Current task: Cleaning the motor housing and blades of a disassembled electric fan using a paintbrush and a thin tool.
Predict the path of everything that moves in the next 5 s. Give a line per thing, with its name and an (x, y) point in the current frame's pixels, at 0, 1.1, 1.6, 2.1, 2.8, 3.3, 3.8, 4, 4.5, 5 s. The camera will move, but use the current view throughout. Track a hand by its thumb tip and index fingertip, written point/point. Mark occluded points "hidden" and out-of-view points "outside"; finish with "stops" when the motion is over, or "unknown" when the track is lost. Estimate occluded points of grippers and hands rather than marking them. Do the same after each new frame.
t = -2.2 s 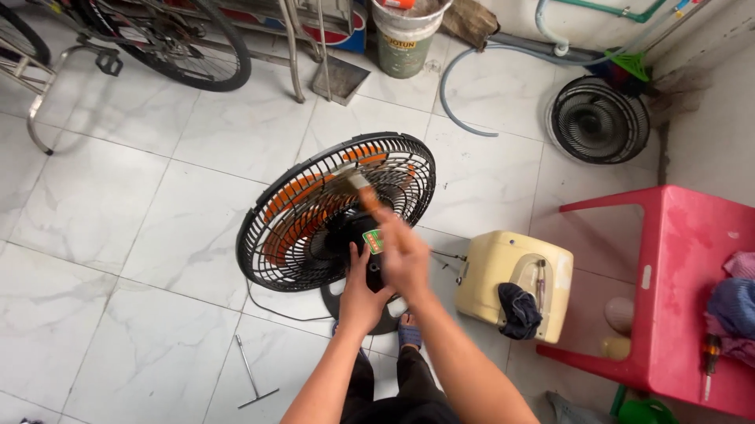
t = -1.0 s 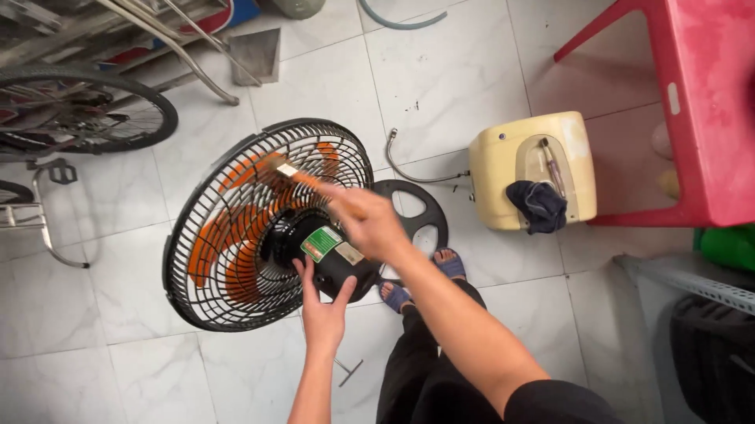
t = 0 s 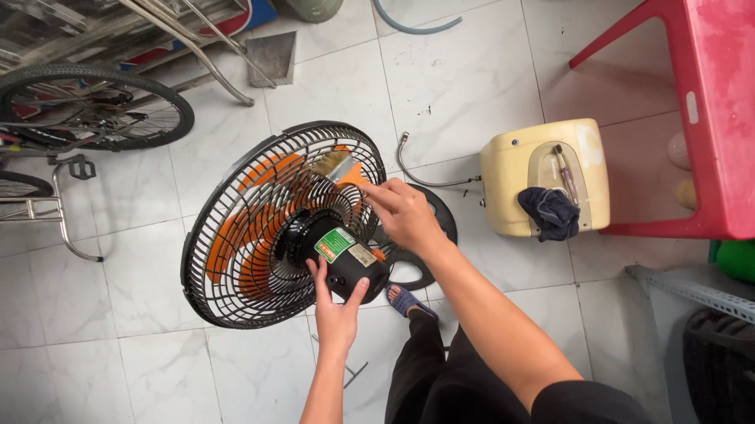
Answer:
orange-handled paintbrush: (352, 175) (353, 174) (385, 176) (361, 186) (381, 190) (356, 198) (372, 186) (377, 182) (397, 209) (376, 200)
right hand: (369, 200)/(361, 187) (368, 171)/(360, 174) (394, 174)/(389, 176) (375, 197)/(365, 190) (388, 202)/(388, 192) (368, 218)/(358, 201) (384, 204)/(368, 186) (389, 201)/(377, 185) (400, 213)/(397, 206) (385, 216)/(382, 202)

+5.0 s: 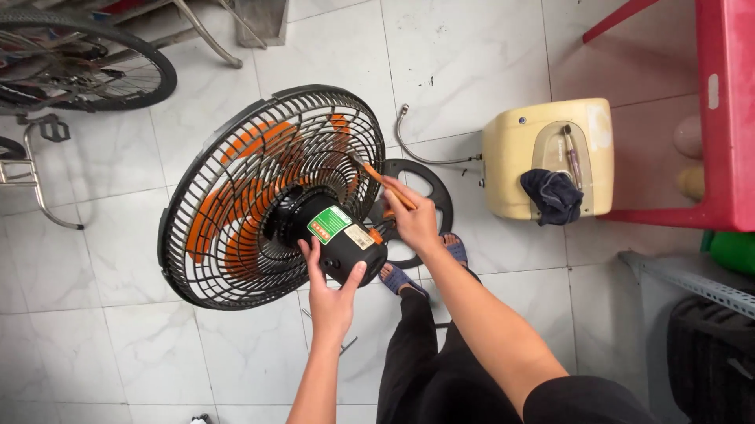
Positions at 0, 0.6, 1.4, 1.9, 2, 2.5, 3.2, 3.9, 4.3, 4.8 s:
black standing fan with orange blades: (297, 217) (296, 216) (297, 216) (294, 224) (289, 222) (293, 236) (305, 218) (302, 228) stops
orange-handled paintbrush: (376, 177) (368, 187) (379, 206) (324, 189) (335, 171) (289, 215) (269, 261) (255, 229) (224, 281) (179, 229)
left hand: (364, 265)/(312, 236) (362, 266)/(312, 237) (358, 266)/(312, 235) (359, 264)/(316, 234) (361, 261)/(316, 230) (361, 263)/(321, 228) (378, 256)/(335, 221) (378, 273)/(341, 245) (378, 262)/(336, 234) (370, 261)/(335, 233)
right hand: (386, 194)/(383, 179) (378, 211)/(378, 195) (393, 212)/(384, 221) (344, 202)/(339, 183) (353, 189)/(350, 167) (303, 227)/(308, 218) (286, 277)/(274, 263) (274, 243)/(262, 226) (253, 302)/(233, 273) (215, 255)/(195, 227)

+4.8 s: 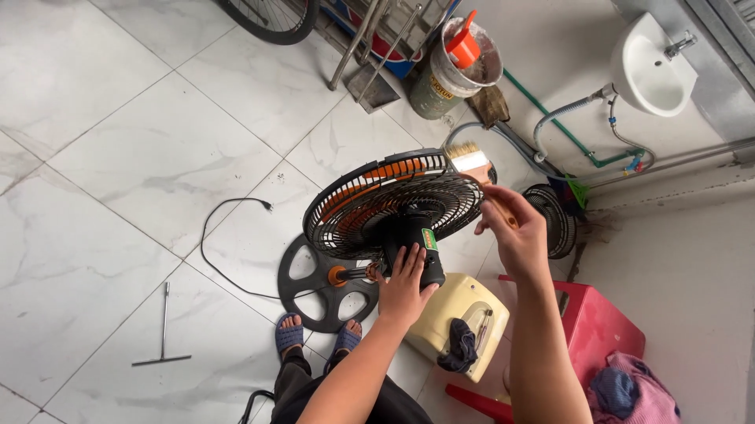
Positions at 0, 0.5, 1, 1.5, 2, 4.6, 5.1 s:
black standing fan with orange blades: (401, 228) (401, 229) (402, 231) (403, 231) (403, 230) (312, 218) (383, 220)
orange-handled paintbrush: (479, 177) (487, 169) (468, 168) (469, 164) (480, 169) (583, 389) (583, 389)
thin purple-handled brush: (484, 326) (484, 326) (484, 326) (484, 326) (484, 326) (483, 326) (531, 285)
right hand: (485, 206)/(488, 185) (491, 173)/(490, 169) (469, 163)/(467, 173) (476, 139)/(477, 174) (486, 146)/(488, 177) (470, 342)/(471, 346) (520, 309)/(509, 309)

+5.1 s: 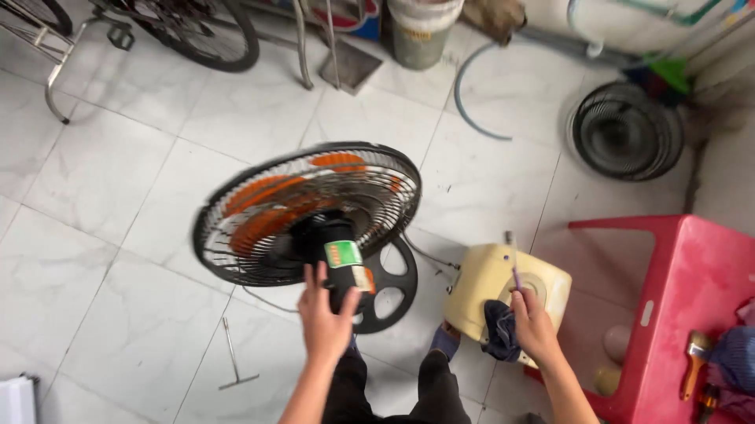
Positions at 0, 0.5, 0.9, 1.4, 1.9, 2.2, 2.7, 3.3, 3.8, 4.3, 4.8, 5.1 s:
thin purple-handled brush: (514, 265) (340, 207) (364, 199) (356, 192) (359, 189) (352, 188) (353, 202) (358, 185) (370, 211) (370, 206) (374, 195) (373, 192)
left hand: (350, 292)/(319, 265) (364, 288)/(316, 258) stops
right hand: (515, 296)/(508, 295) (353, 238)/(353, 234) (366, 230)/(363, 229) (358, 225)/(355, 225) (359, 221)/(362, 236) (354, 223)/(358, 242) (351, 230)/(353, 242) (362, 220)/(363, 234) (374, 238)/(378, 253) (375, 231)/(373, 245) (378, 223)/(376, 237) (380, 223)/(375, 239)

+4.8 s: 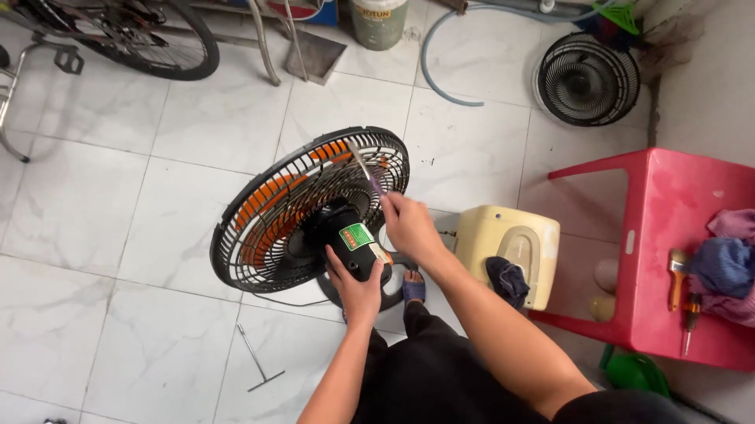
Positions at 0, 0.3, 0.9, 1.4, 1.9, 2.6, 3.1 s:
thin purple-handled brush: (370, 178) (374, 174) (380, 191) (375, 194) (375, 191) (382, 181) (414, 220)
right hand: (383, 201)/(382, 215) (385, 201)/(382, 218) (389, 215)/(384, 217) (386, 216)/(387, 229) (388, 208)/(382, 208) (397, 189)/(393, 195) (426, 228)/(421, 239)

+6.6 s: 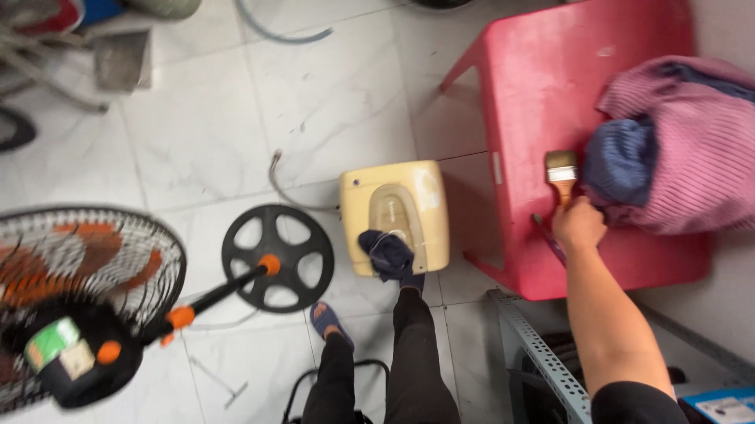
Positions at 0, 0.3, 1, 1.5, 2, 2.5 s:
orange-handled paintbrush: (564, 188) (543, 155) (408, 241) (243, 334) (158, 374) (100, 402)
right hand: (560, 207)/(575, 207) (556, 176)/(558, 175) (431, 256)/(441, 240) (294, 307)/(313, 305) unknown

